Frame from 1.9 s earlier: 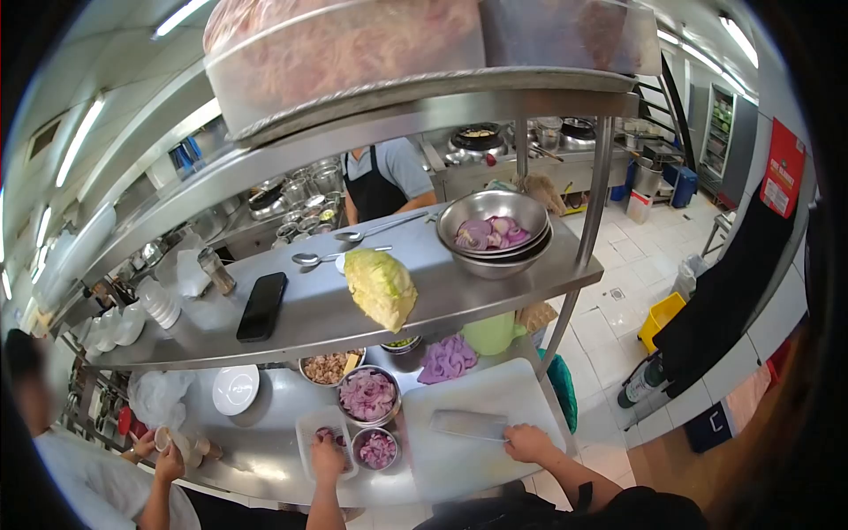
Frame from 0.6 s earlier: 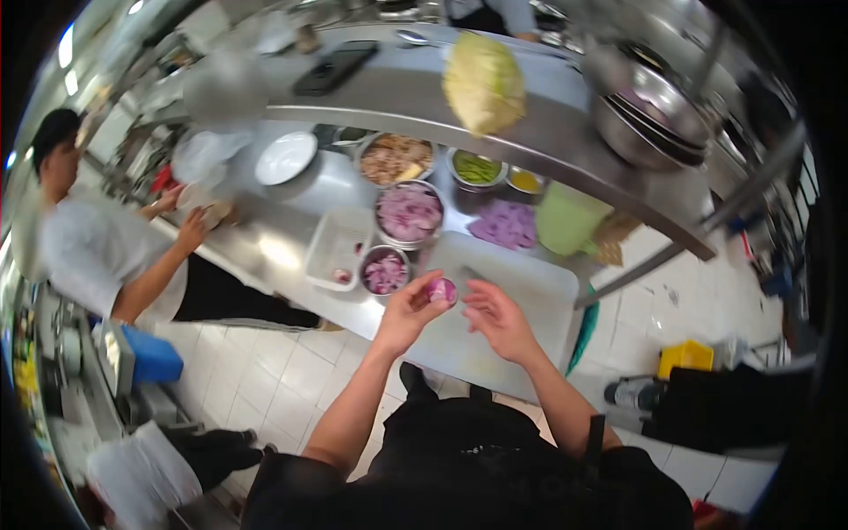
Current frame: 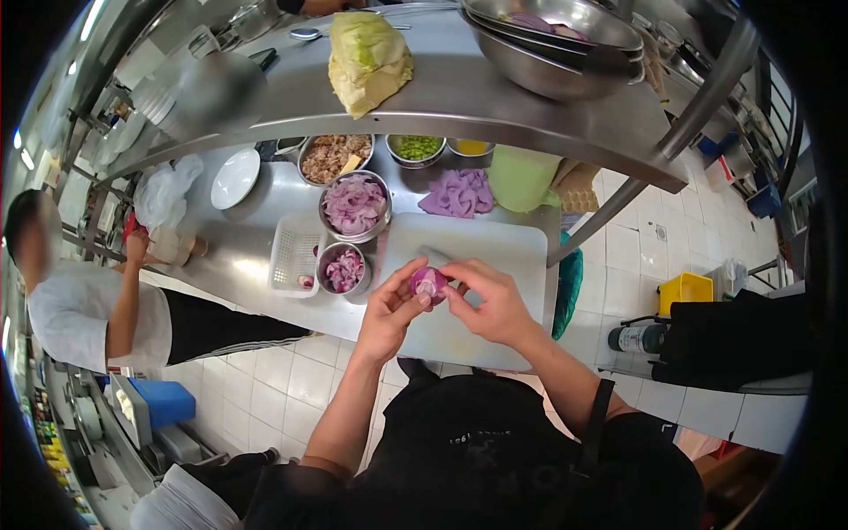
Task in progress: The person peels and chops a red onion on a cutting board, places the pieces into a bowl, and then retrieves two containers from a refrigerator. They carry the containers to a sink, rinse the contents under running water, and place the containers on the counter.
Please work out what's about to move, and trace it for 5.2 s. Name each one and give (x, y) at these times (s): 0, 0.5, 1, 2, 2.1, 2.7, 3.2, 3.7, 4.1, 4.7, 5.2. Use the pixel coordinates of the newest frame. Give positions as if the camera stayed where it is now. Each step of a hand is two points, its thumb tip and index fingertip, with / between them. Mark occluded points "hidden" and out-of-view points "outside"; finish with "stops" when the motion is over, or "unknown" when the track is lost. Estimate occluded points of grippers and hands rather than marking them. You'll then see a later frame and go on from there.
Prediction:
red onion: (428, 285) (449, 292) (455, 291) (447, 284) (444, 285) (440, 288) (444, 294) (459, 294) (509, 321) (533, 290) (550, 298)
left hand: (427, 297)/(424, 259) (445, 292)/(451, 262) (453, 293)/(458, 262) (444, 295)/(444, 267) (444, 290)/(441, 262) (454, 293)/(449, 270) (447, 295)/(446, 274) (459, 290)/(457, 260) (518, 325)/(514, 291) (535, 285)/(534, 269) (551, 296)/(546, 277)
right hand: (448, 290)/(444, 271) (468, 286)/(460, 268) (470, 279)/(468, 271) (471, 276)/(467, 266) (470, 277)/(467, 266) (458, 292)/(454, 277) (471, 278)/(466, 269) (484, 296)/(472, 279) (519, 299)/(507, 288) (599, 266)/(598, 259) (570, 302)/(568, 282)

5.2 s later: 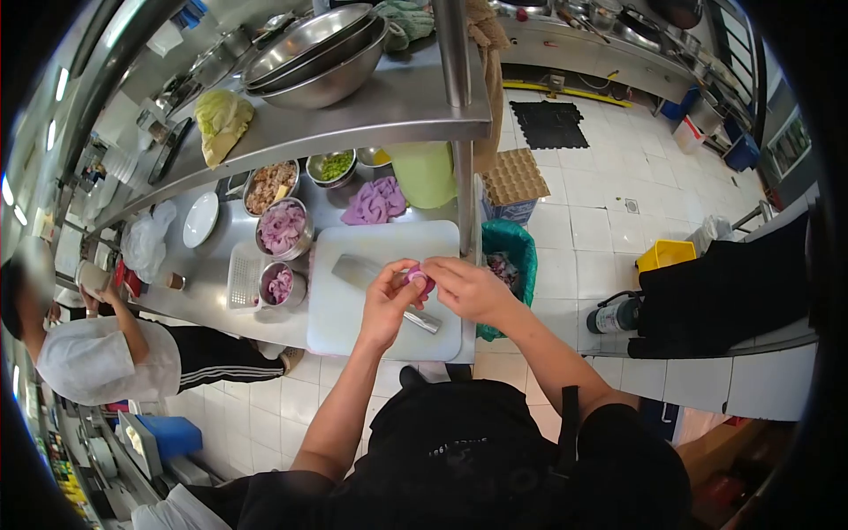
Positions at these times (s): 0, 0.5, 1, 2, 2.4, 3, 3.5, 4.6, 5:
steel cleaver: (364, 276) (364, 276) (364, 276) (364, 276) (364, 276) (364, 276) (364, 276) (366, 320) (390, 316)
red onion: (419, 280) (412, 286) (370, 309) (369, 292) (362, 290) (336, 301) (324, 289) stops
left hand: (420, 277)/(418, 261) (411, 288)/(416, 268) (362, 293)/(378, 290) (367, 285)/(377, 279) (355, 279)/(366, 275) (342, 298)/(338, 294) (334, 291)/(319, 273) (352, 321)/(352, 318) (360, 321)/(366, 309)
right hand: (441, 281)/(430, 261) (436, 274)/(433, 261) (382, 301)/(382, 292) (374, 308)/(382, 306) (456, 281)/(461, 263) (376, 278)/(371, 266) (361, 323)/(363, 298) (403, 353)/(408, 345) (417, 349)/(427, 344)

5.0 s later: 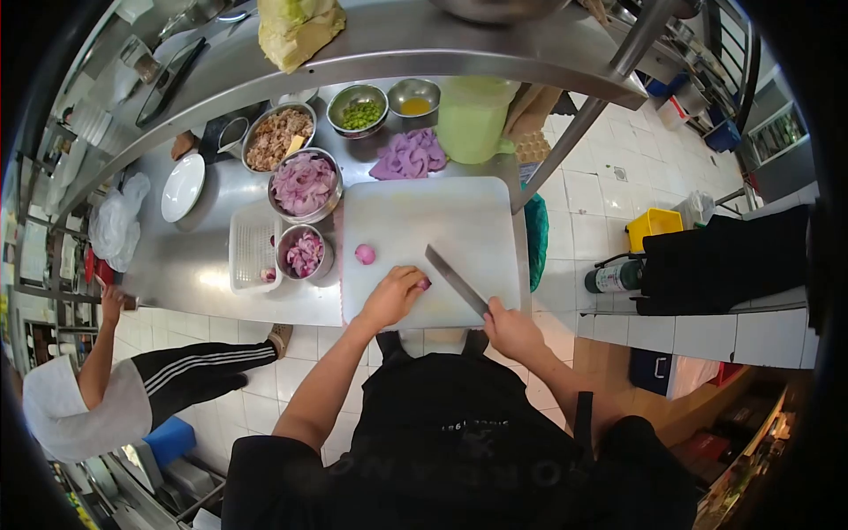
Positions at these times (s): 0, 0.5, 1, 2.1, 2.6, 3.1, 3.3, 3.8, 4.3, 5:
steel cleaver: (456, 280) (446, 289) (455, 280) (486, 297) (367, 270) (460, 272) (456, 268) (428, 272) (424, 258) (430, 245)
red onion: (364, 253) (364, 253) (364, 253) (364, 253) (388, 264) (412, 275) (415, 273) (419, 280) (422, 276) (441, 287)
small red onion piece: (423, 282) (427, 285) (427, 281) (464, 265) hidden hidden hidden hidden hidden hidden
left hand: (417, 288)/(423, 274) (424, 288)/(424, 278) (423, 285)/(421, 275) (464, 271)/(463, 257) (305, 242)/(300, 235) (416, 280)/(412, 254) (426, 280)/(411, 262) (417, 288)/(416, 272) (424, 280)/(421, 270) (435, 289)/(439, 282)
right hand: (489, 313)/(496, 307) (477, 332)/(483, 324) (481, 321)/(485, 314) (497, 326)/(495, 326) (409, 301)/(414, 294) (482, 310)/(488, 303) (482, 308)/(486, 300) (457, 320)/(463, 309) (450, 299)/(456, 287) (451, 288)/(458, 278)

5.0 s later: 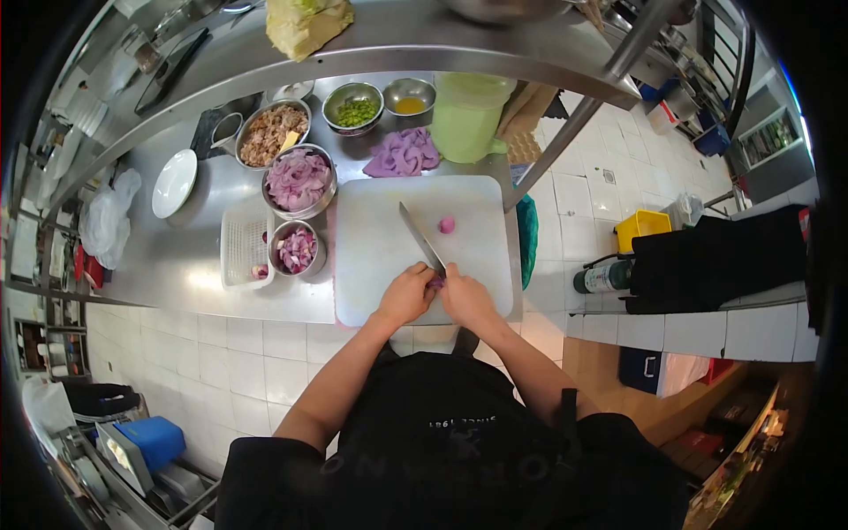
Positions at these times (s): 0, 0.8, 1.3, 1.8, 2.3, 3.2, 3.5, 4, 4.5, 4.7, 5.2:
steel cleaver: (424, 241) (417, 248) (430, 253) (418, 248) (417, 250) (441, 250) (414, 243) (403, 244) (406, 249) (426, 253) (413, 250)
red onion: (435, 284) (430, 284) (427, 277) (434, 282) (431, 282) (424, 270) (423, 277) (423, 276) (424, 275) (424, 278) (433, 273)
left hand: (429, 285)/(433, 278) (427, 284)/(428, 280) (427, 281)/(427, 278) (423, 282)/(428, 278) (422, 285)/(427, 279) (429, 273)/(425, 262) (420, 279)/(425, 273) (420, 280)/(418, 278) (415, 279)/(419, 274) (422, 275)/(424, 270) (420, 284)/(423, 280)

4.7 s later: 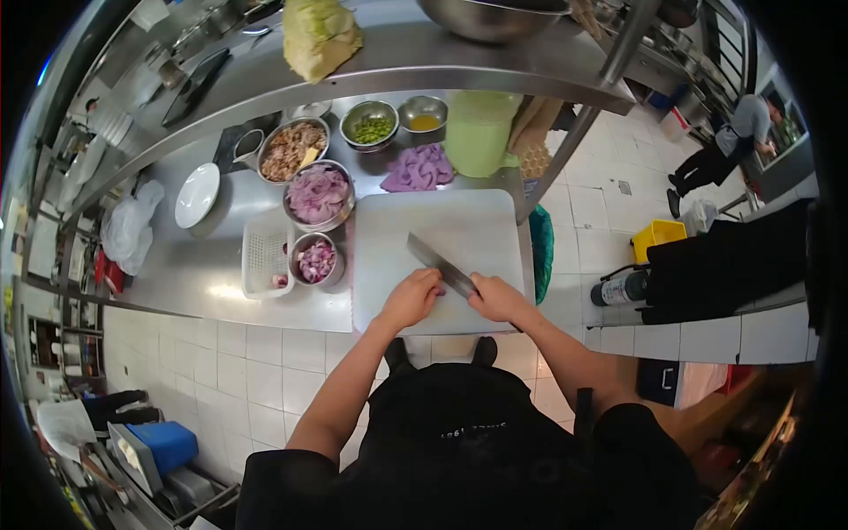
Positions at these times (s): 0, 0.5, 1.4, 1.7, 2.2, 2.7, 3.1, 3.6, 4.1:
steel cleaver: (441, 265) (428, 262) (428, 274) (439, 284) (436, 252) (446, 288) (525, 297) (459, 280) (351, 202)
red onion: (439, 289) (448, 284) (453, 279) (454, 280) (455, 281) (457, 266) (462, 279) (441, 256) (309, 191)
left hand: (437, 285)/(439, 281) (435, 294)/(438, 291) (431, 297)/(435, 290) (429, 298)/(434, 290) (440, 289)/(440, 283) (479, 328)/(484, 281) (475, 296)/(455, 257) (452, 257)/(440, 244) (319, 163)/(313, 157)
right hand: (472, 294)/(473, 280) (460, 304)/(462, 293) (458, 311)/(462, 301) (469, 322)/(475, 311) (480, 292)/(481, 280) (503, 308)/(506, 303) (549, 326)/(550, 333) (466, 314)/(468, 325) (362, 213)/(366, 228)

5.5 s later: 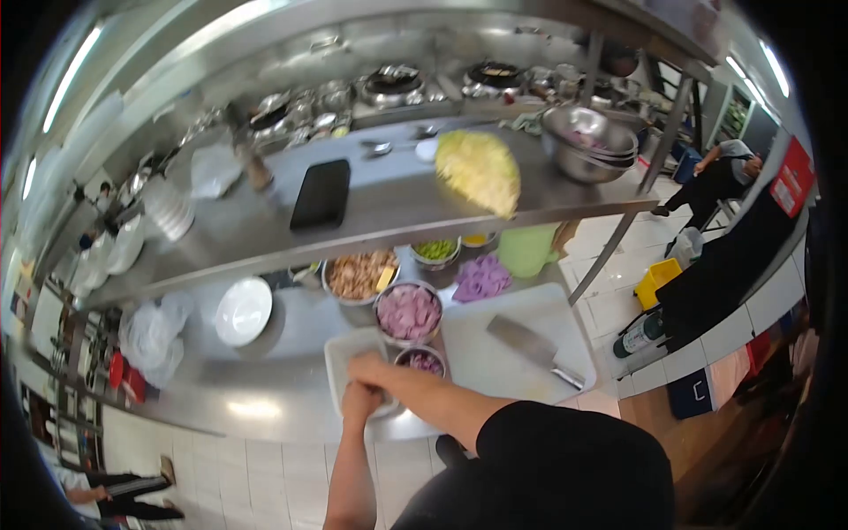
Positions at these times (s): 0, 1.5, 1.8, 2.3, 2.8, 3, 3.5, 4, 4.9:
white plastic basket: (358, 371) (331, 388) (300, 394) (231, 368) (231, 368) (231, 368) (231, 368) (231, 368) (236, 374)
small steel bowl of onion chunks: (421, 364) (418, 372) (403, 372) (247, 424) (134, 439) (79, 432) hidden hidden hidden
left hand: (380, 386)/(371, 381) (319, 423)/(316, 427) (286, 425)/(288, 428) (225, 452)/(235, 452) (132, 451)/(136, 453) (77, 443)/(80, 446) (46, 345)/(47, 346) (52, 350)/(51, 345) (150, 453)/(157, 452)
right hand: (358, 371)/(357, 371) (439, 366)/(449, 362) (420, 363)/(426, 367) (258, 421)/(262, 423) (137, 433)/(144, 435) (114, 426)/(118, 426) (98, 404)/(103, 403) (101, 406)/(105, 408) (213, 399)/(222, 385)

